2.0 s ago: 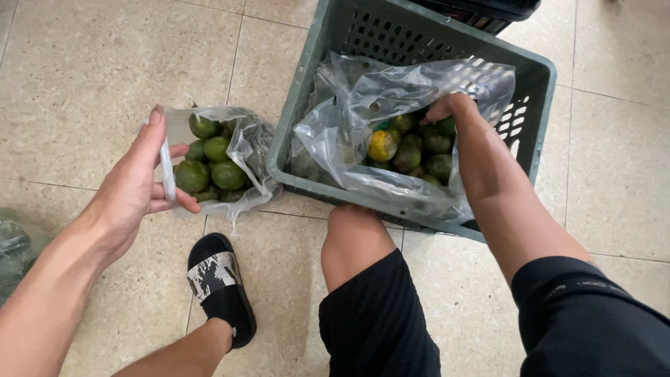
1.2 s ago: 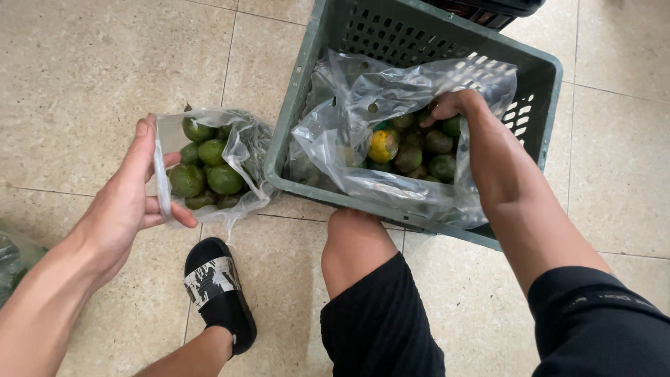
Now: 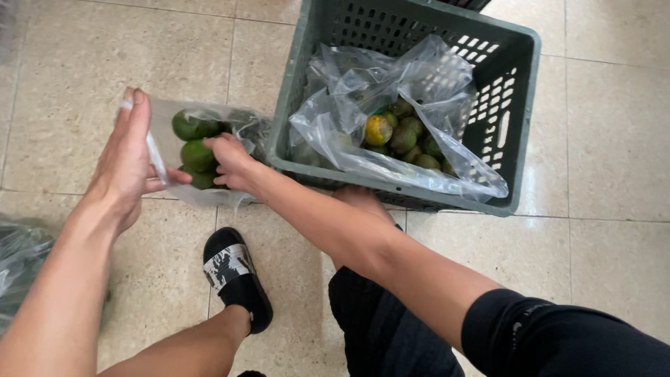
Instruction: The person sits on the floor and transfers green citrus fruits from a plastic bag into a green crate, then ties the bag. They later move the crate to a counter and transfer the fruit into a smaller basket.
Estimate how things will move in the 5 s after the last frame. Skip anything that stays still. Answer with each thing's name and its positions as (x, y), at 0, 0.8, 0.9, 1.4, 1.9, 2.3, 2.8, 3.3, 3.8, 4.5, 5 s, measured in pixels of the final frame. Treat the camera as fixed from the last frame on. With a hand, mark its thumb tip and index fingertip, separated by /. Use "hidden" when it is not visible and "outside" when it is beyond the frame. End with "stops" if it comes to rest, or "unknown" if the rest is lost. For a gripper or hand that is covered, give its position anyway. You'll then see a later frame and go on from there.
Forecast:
small clear plastic bag of green citrus: (207, 153) (221, 153) (220, 151) (220, 155) (214, 160) (205, 184) (212, 184) (213, 172) (218, 158) (220, 158) (216, 164)
large clear plastic bag: (393, 120) (393, 120) (393, 120) (393, 120) (393, 120) (393, 120) (393, 120) (386, 135) (396, 125) stops
pair of green citrus fruits: (197, 140) (193, 163) stops
pair of green citrus fruits: hidden hidden hidden hidden (418, 111) (227, 160) (212, 140) stops
left hand: (141, 96)/(135, 96) (169, 110)/(147, 99) (168, 112)/(144, 97) (167, 113)/(144, 105) (167, 113)/(149, 109) (155, 126)/(147, 115) (146, 131)/(130, 119) (166, 129)/(140, 113) (164, 125)/(155, 118) (160, 120)/(175, 127) (162, 115)/(181, 134)
right hand: (202, 137)/(208, 133) (440, 158)/(411, 144) (437, 143)/(425, 122) (441, 128)/(438, 98) (428, 82)/(381, 82) (225, 131)/(204, 150) (224, 117)/(208, 118) (466, 102)/(470, 99) (445, 111)/(446, 88) (414, 131)/(395, 121) (411, 136)/(411, 92)

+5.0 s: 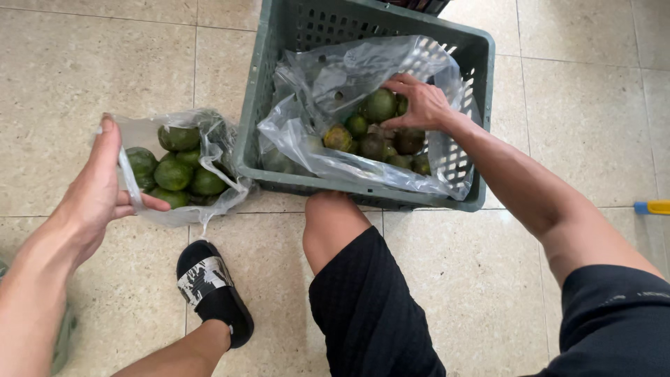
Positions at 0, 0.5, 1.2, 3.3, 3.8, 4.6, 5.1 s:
small clear plastic bag of green citrus: (182, 168) (172, 190) (181, 181) (188, 184) (191, 189) (188, 178) (188, 180)
large clear plastic bag: (366, 115) (366, 115) (366, 115) (476, 133) (468, 118) (457, 97) (546, 102)
pair of green citrus fruits: (387, 105) (229, 155) (175, 166) hidden hidden hidden hidden
left hand: (115, 118)/(144, 140) (84, 143)/(103, 142) (101, 146)/(101, 140) (142, 151)/(131, 153) (161, 164)/(137, 159) (147, 149)/(142, 161) (139, 146)/(133, 153)
right hand: (388, 129)/(385, 85) (244, 115)/(198, 142) (257, 114)/(243, 114) (518, 90)/(531, 66) unknown

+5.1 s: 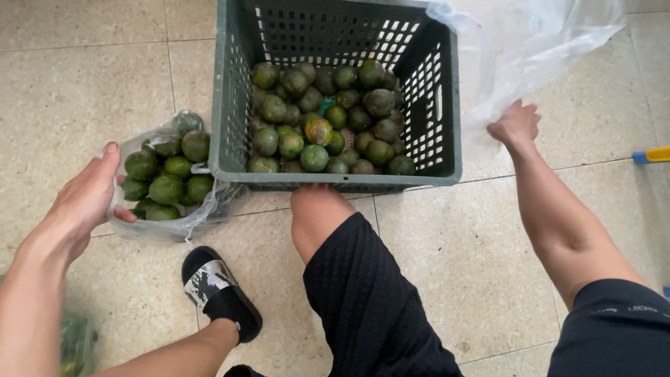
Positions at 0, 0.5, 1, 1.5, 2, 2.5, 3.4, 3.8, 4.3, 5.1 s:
small clear plastic bag of green citrus: (170, 178) (166, 179) (161, 179) (157, 177) (143, 181) (144, 181) (156, 173) (160, 174) (161, 179) (155, 181)
large clear plastic bag: (529, 52) (488, 98) stops
yellow citrus fruit: (318, 130) (318, 130) (318, 130) (318, 130) (318, 130) (318, 130) (318, 130) (292, 103) (253, 139) (253, 139)
pair of green citrus fruits: hidden hidden hidden (273, 129) (264, 114) (266, 101) hidden hidden hidden hidden
left hand: (111, 148)/(112, 158) (99, 146)/(107, 149) (96, 158)/(97, 165) (71, 157)/(86, 161) (51, 150)/(72, 158) (57, 161)/(73, 164) (61, 149)/(90, 166) (71, 149)/(98, 163) (71, 153)/(97, 166) (63, 156)/(95, 176)
right hand: (496, 126)/(519, 102) (362, 108)/(353, 95) (298, 159)/(283, 139) (282, 145)/(269, 117) (254, 97)/(256, 93) (249, 83)/(249, 76) (335, 111)/(332, 95) (298, 126)/(299, 87) (334, 151)/(340, 123) (315, 138)/(319, 145)

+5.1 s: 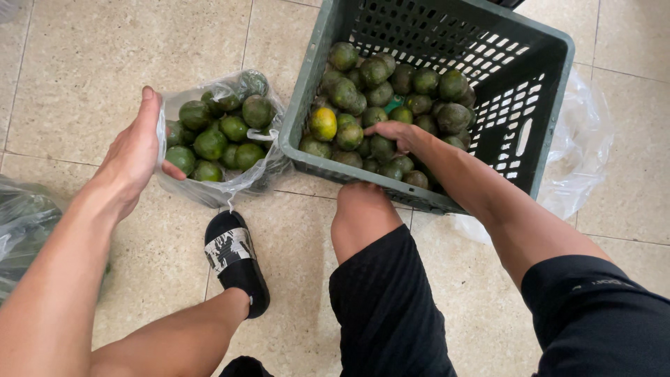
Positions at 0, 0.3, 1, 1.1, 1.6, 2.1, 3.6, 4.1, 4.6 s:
small clear plastic bag of green citrus: (220, 139) (219, 139) (228, 146) (221, 143) (217, 138) (223, 143) (223, 157) stops
handful of green citrus fruits: (383, 147) (397, 138) (210, 144) (199, 145) (196, 136) stops
pair of green-brown citrus fruits: hidden hidden hidden hidden hidden hidden (257, 134) (238, 147) (246, 162)
left hand: (150, 93)/(162, 118) (152, 95)/(159, 111) (152, 95)/(158, 107) (141, 93)/(170, 110) (150, 102)/(151, 117) (165, 108)/(166, 122) (183, 154)/(196, 162) (169, 147)/(187, 151) (149, 129)/(158, 128)
right hand: (363, 133)/(364, 140) (373, 127)/(376, 130) (210, 108)/(189, 131) (197, 113)/(186, 119) (386, 67)/(384, 61) (406, 128)/(379, 109) (264, 129)/(244, 118) (245, 135)/(220, 149) (246, 146)/(222, 161)

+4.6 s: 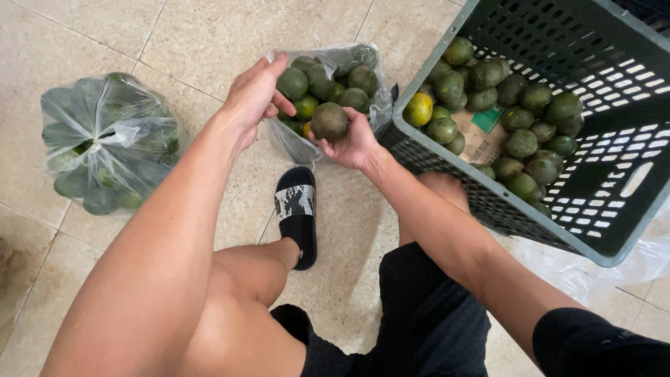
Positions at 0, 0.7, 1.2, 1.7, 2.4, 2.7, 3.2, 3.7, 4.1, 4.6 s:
pair of green-brown citrus fruits: (330, 121) (351, 98) (351, 98) (351, 98) (351, 98) (351, 98) (351, 98) hidden hidden hidden
green citrus fruit: hidden hidden (476, 84) (489, 77) hidden hidden hidden hidden hidden hidden
green citrus fruit: hidden hidden hidden hidden hidden hidden (473, 93) (302, 113) hidden hidden
left hand: (281, 57)/(279, 60) (276, 41)/(282, 63) (281, 41)/(287, 66) (281, 41)/(288, 65) (281, 35)/(286, 59) (282, 38)/(285, 62) (285, 35)/(284, 60) (287, 38)/(277, 48) (301, 59)/(268, 46) (295, 72)/(260, 46)
right hand: (339, 107)/(312, 113) (460, 149)/(476, 127) (467, 104)/(495, 60) (475, 101)/(506, 60) (428, 115)/(440, 122) (426, 121)/(439, 126) (498, 81)/(463, 103) (295, 121)/(310, 98) (349, 72)/(371, 67) (316, 95)/(348, 69)

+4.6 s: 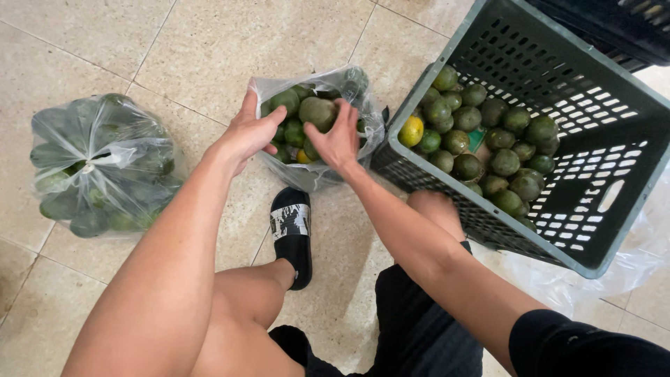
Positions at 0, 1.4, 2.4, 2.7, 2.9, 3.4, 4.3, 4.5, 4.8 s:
pair of green citrus fruits: hidden hidden hidden hidden (497, 168) (499, 142) hidden hidden hidden
left hand: (287, 109)/(251, 84) (278, 104)/(277, 112) (278, 99)/(263, 99) (275, 94)/(259, 96) (274, 92)/(262, 97) (281, 95)/(280, 113) (273, 63)/(271, 80) (279, 77)/(279, 90) (286, 81)/(286, 96)
right hand: (307, 125)/(337, 100) (378, 22)/(372, 22) (519, 162)/(551, 142) (502, 209)/(485, 183) (497, 216)/(497, 186) (546, 128)/(477, 129) (360, 106)/(357, 79) (460, 80)/(461, 67) (418, 119)/(427, 81)

